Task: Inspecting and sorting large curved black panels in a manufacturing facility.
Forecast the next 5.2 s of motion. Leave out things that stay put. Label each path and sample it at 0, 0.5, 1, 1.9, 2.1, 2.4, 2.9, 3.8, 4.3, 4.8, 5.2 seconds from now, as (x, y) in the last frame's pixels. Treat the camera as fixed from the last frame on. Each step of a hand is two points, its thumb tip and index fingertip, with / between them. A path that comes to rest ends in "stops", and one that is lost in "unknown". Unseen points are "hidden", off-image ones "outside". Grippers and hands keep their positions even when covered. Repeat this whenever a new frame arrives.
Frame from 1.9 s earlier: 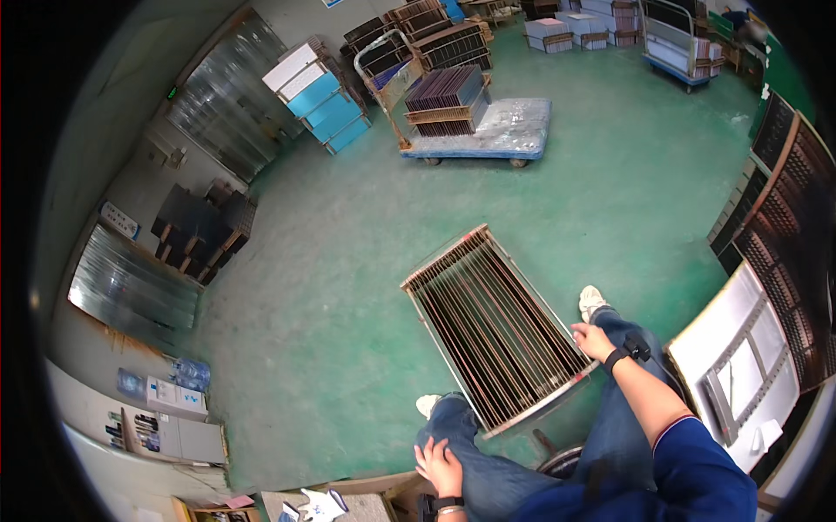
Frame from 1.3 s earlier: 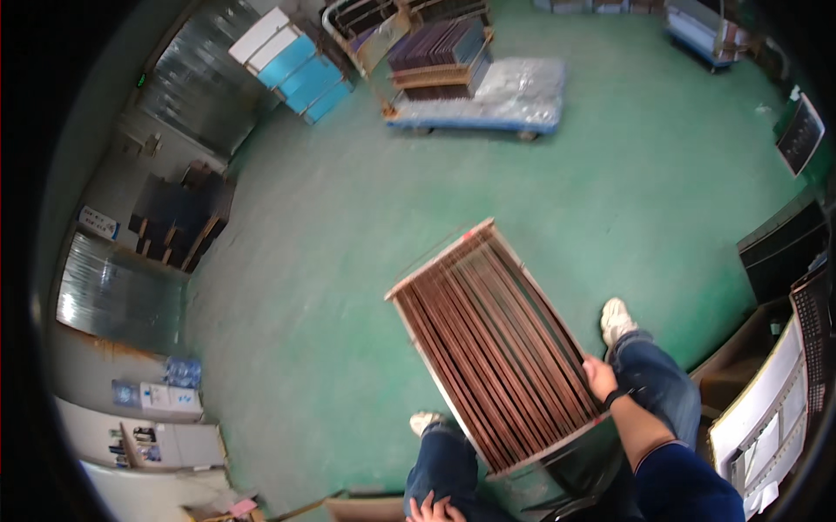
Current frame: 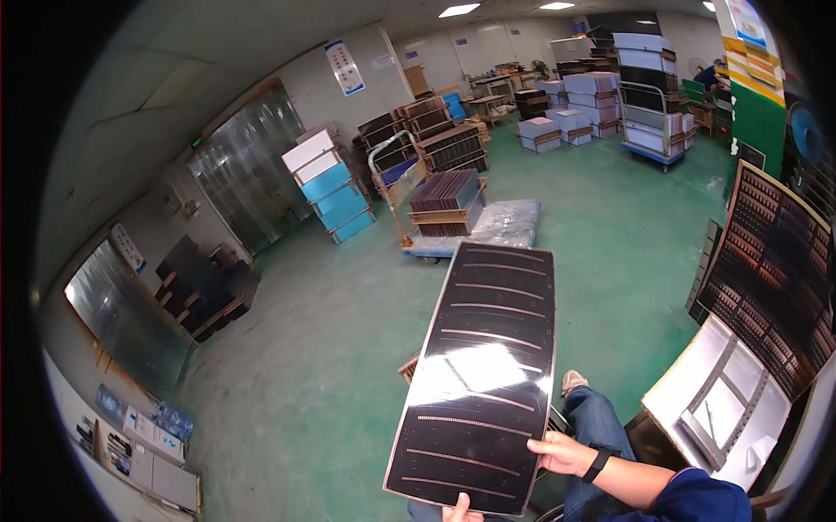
black circuit panel with copper stripes: (481, 369) (512, 392) (467, 444) outside outside outside outside stops
black circuit panel with copper stripes: hidden hidden hidden hidden hidden hidden (507, 392) (517, 323) (551, 377) (584, 392) (587, 397)
left hand: (464, 494)/(454, 483) (418, 520)/(419, 509) (402, 519)/(412, 505) outside outside outside (454, 511)/(454, 503) (491, 482)/(495, 461) (427, 497)/(433, 484) (417, 496)/(426, 487) (421, 495)/(433, 487)
right hand: (531, 441)/(516, 438) (634, 328)/(624, 314) (642, 300)/(629, 297) (517, 404)/(510, 401) (535, 395)/(532, 390) (535, 399)/(538, 393) (545, 413)/(542, 404) (582, 376)/(568, 369) (679, 331)/(673, 314) (708, 366)/(701, 347) (704, 371)/(699, 354)

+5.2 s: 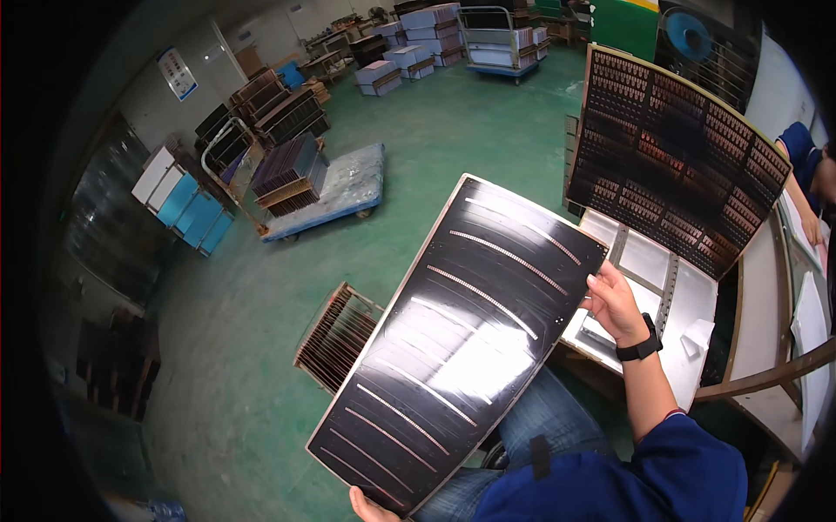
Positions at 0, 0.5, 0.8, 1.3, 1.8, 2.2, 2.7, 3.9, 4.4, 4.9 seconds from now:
black circuit panel with copper stripes: (457, 339) (439, 360) (434, 390) (434, 435) (393, 425) (331, 402) (369, 364) (422, 384) (430, 400) (429, 399)
left hand: (352, 487)/(361, 473) (342, 493)/(346, 484) (328, 502)/(331, 493) (326, 503)/(317, 500) (316, 502)/(315, 482) (360, 469)/(340, 452) (386, 476)/(367, 447) (329, 501)/(340, 492) (324, 512)/(334, 505) (324, 512)/(333, 510)
right hand: (591, 277)/(579, 258) (615, 241)/(592, 237) (593, 243)/(579, 239) (594, 246)/(559, 225) (547, 273)/(531, 283) (487, 380)/(462, 374) (459, 331)/(439, 323) (614, 231)/(598, 221) (605, 253)/(590, 253) (605, 255)/(592, 252)

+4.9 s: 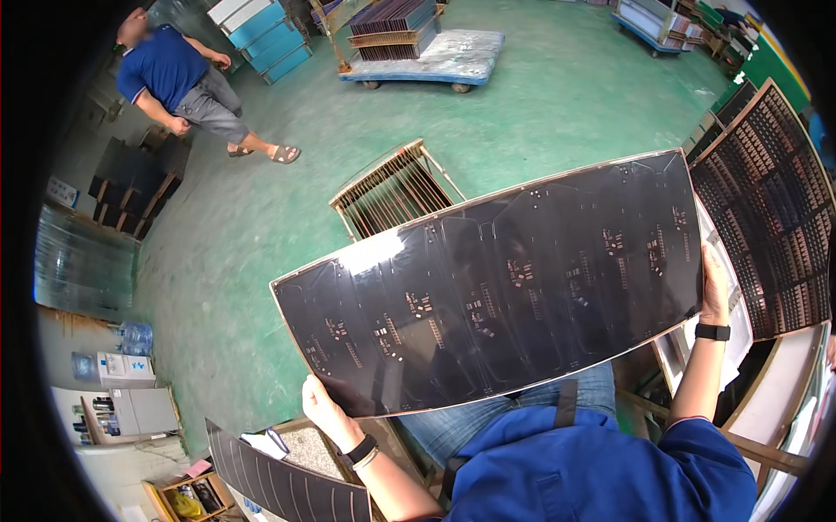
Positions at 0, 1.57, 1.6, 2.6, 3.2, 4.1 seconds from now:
black circuit panel with copper stripes: (500, 290) (528, 277) (528, 277) (538, 312) (556, 278) (481, 168)
left hand: (310, 377)/(321, 377) (312, 377)/(320, 375) (311, 377)/(320, 375) (356, 367)/(343, 349) (393, 354)/(400, 343) (386, 350)/(385, 343)
right hand: (706, 248)/(694, 238) (697, 245)/(680, 242) (697, 245)/(680, 243) (726, 253)/(712, 228) (687, 252)/(670, 233) (522, 197)/(518, 179)

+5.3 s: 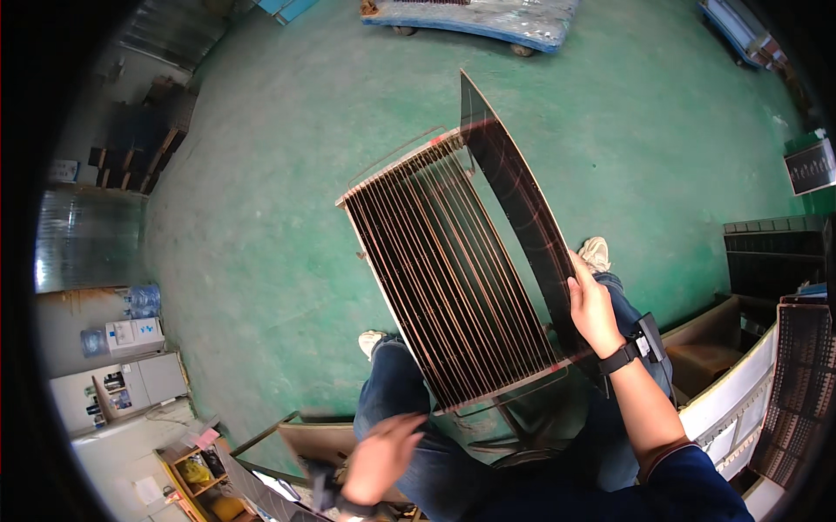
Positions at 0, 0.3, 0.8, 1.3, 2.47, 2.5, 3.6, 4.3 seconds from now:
black circuit panel with copper stripes: (525, 215) (527, 208) (516, 206) (508, 241) hidden hidden hidden hidden
black circuit panel with copper stripes: hidden hidden hidden (486, 250) (526, 366) (528, 367) (617, 381) (574, 428)
left hand: (419, 437)/(421, 419) (204, 506)/(194, 496) (422, 288)/(427, 284) (533, 309)/(524, 293) (433, 480)/(438, 456) (432, 484)/(438, 460) (352, 459)/(354, 443) (312, 449)/(321, 445)
right hand: (573, 280)/(572, 246) (576, 288)/(574, 256) (566, 278)/(565, 244) (552, 300)/(549, 273) (637, 366)/(623, 326) (639, 371)/(627, 328) (773, 412)/(776, 408) (750, 443)/(744, 426)

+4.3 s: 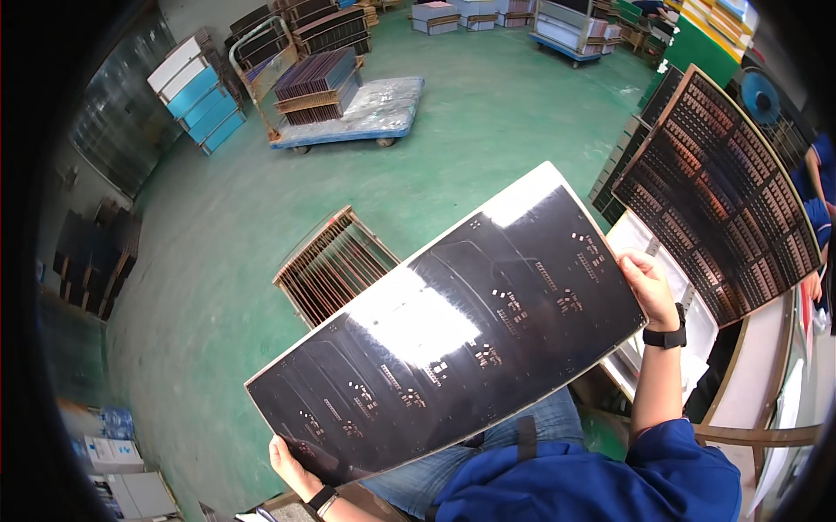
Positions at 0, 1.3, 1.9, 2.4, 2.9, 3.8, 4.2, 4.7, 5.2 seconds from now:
black circuit panel with copper stripes: (455, 333) (401, 367) (356, 324) (362, 323) (351, 294) (377, 284) (378, 286) (377, 281) (353, 252)
left hand: (275, 435)/(283, 433) (265, 423)/(271, 399) (316, 394)/(312, 374) (314, 394)/(314, 375) (332, 389)/(321, 369) (342, 382)/(316, 346) (345, 384)/(320, 350) (349, 384)/(324, 349) (344, 387)/(317, 358)
right hand: (625, 261)/(609, 258) (581, 274)/(561, 281) (535, 301)/(503, 304) (517, 325)/(495, 323) (501, 337)/(491, 336) (498, 310)/(479, 293) (498, 312)/(479, 295) (500, 312)/(483, 294) (497, 322)/(478, 305)

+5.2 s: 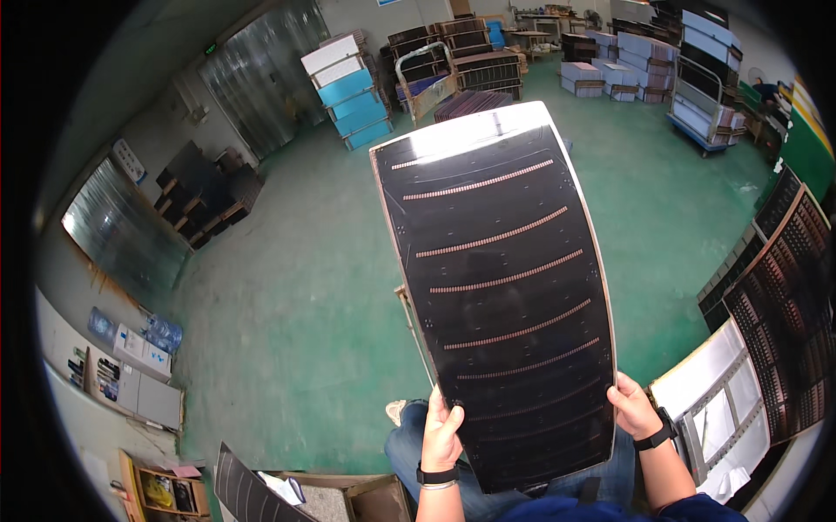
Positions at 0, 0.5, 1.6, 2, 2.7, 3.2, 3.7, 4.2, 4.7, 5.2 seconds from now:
black circuit panel with copper stripes: (507, 294) (526, 273) (530, 292) (522, 295) (518, 314) hidden hidden hidden hidden hidden
black circuit panel with copper stripes: hidden hidden hidden hidden (499, 323) (509, 311) (567, 326) (595, 317) (593, 355) (592, 352)
left hand: (464, 407)/(445, 374) (469, 387)/(454, 364) (294, 397)/(294, 384) (488, 377)/(490, 372) (545, 382)/(537, 376) (533, 359)/(532, 356) (460, 405)/(478, 410) (439, 411)/(444, 394) (403, 412)/(409, 404) (389, 414)/(392, 406)
right hand: (610, 390)/(597, 371) (612, 376)/(608, 352) (566, 335)/(564, 320) (558, 329)/(554, 315) (553, 363)/(547, 347) (569, 379)/(565, 363) (632, 329)/(622, 319) (703, 348)/(691, 337) (753, 354)/(748, 335) (747, 361)/(741, 342)

